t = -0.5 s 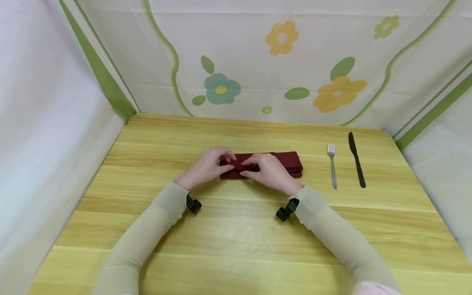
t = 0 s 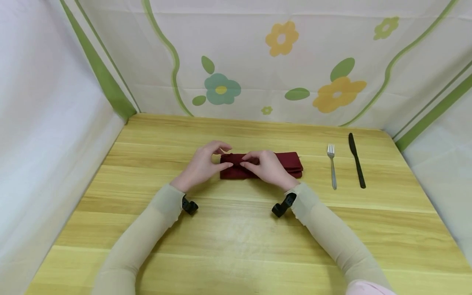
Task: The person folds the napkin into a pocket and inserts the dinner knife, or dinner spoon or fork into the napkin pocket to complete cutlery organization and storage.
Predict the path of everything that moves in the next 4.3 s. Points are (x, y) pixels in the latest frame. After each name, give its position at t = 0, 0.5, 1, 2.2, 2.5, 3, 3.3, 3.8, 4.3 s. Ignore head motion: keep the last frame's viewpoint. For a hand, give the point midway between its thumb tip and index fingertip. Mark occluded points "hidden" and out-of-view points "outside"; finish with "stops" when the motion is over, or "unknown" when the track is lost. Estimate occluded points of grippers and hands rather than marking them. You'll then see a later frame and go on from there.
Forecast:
left hand: (231, 158) (228, 167) (230, 169) (227, 168) (226, 169) (224, 171) (224, 171) (227, 168) (229, 164)
right hand: (241, 164) (245, 159) (246, 159) (237, 167) (233, 162) (232, 168) (231, 168) (233, 167) (239, 168)

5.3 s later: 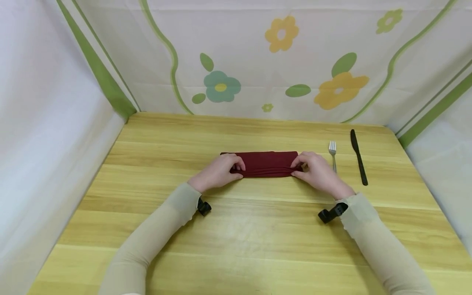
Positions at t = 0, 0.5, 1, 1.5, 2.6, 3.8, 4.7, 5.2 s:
left hand: (244, 175) (243, 175) (243, 175) (243, 175) (242, 174) (228, 171) (246, 171) (246, 174)
right hand: (293, 172) (299, 172) (303, 172) (305, 173) (294, 180) (298, 176) (289, 173) (293, 177)

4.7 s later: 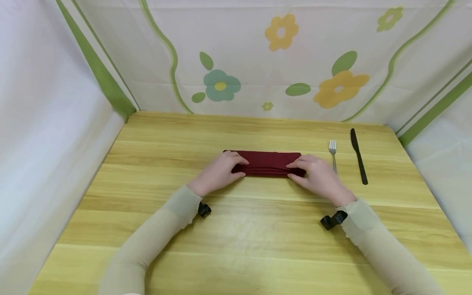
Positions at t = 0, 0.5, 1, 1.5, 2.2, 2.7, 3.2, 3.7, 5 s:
dark red cloth napkin: (264, 164) (264, 164) (263, 164) (263, 164) (263, 164) (264, 161) (266, 155) (263, 160) (258, 172)
left hand: (246, 170) (246, 173) (237, 171) (228, 175) (228, 171) (229, 165) (228, 153) (225, 147) (215, 160)
right hand: (289, 172) (292, 176) (294, 175) (299, 176) (299, 174) (302, 167) (308, 156) (304, 151) (297, 161)

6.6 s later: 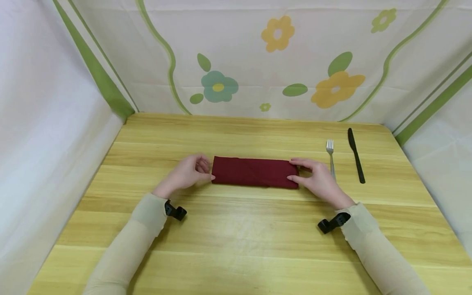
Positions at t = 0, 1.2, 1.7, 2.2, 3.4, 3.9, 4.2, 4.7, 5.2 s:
dark red cloth napkin: (255, 172) (256, 170) (254, 168) (253, 167) (251, 163) stops
left hand: (212, 172) (222, 169) (230, 188) (238, 183) (266, 210) (262, 201) stops
right hand: (290, 170) (296, 164) (283, 139) (279, 144) (252, 151) (266, 146) (291, 145) (328, 149) (340, 157)

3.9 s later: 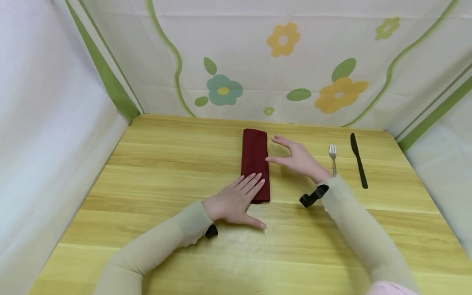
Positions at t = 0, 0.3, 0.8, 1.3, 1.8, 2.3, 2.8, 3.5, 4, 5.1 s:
silver fork: (334, 166) (334, 166) (334, 166) (334, 166) (335, 167) (331, 166) (330, 167) (330, 168) (333, 165) (319, 154)
right hand: (270, 148) (295, 148) (332, 153) (343, 162) (336, 161) (331, 164) (329, 166) (329, 166) (332, 162) (316, 153)

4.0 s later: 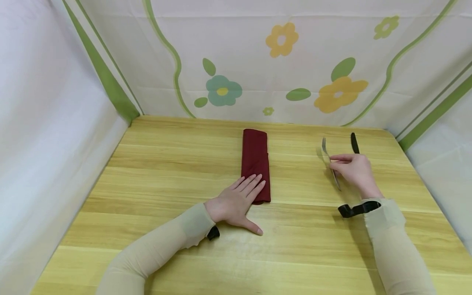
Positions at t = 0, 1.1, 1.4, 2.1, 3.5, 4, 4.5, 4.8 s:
silver fork: (331, 165) (317, 154) (303, 154) (281, 150) (280, 150) (276, 153) (280, 154) (287, 154)
right hand: (332, 161) (316, 153) (302, 155) (279, 151) (275, 156) (279, 145) (282, 146) (288, 146)

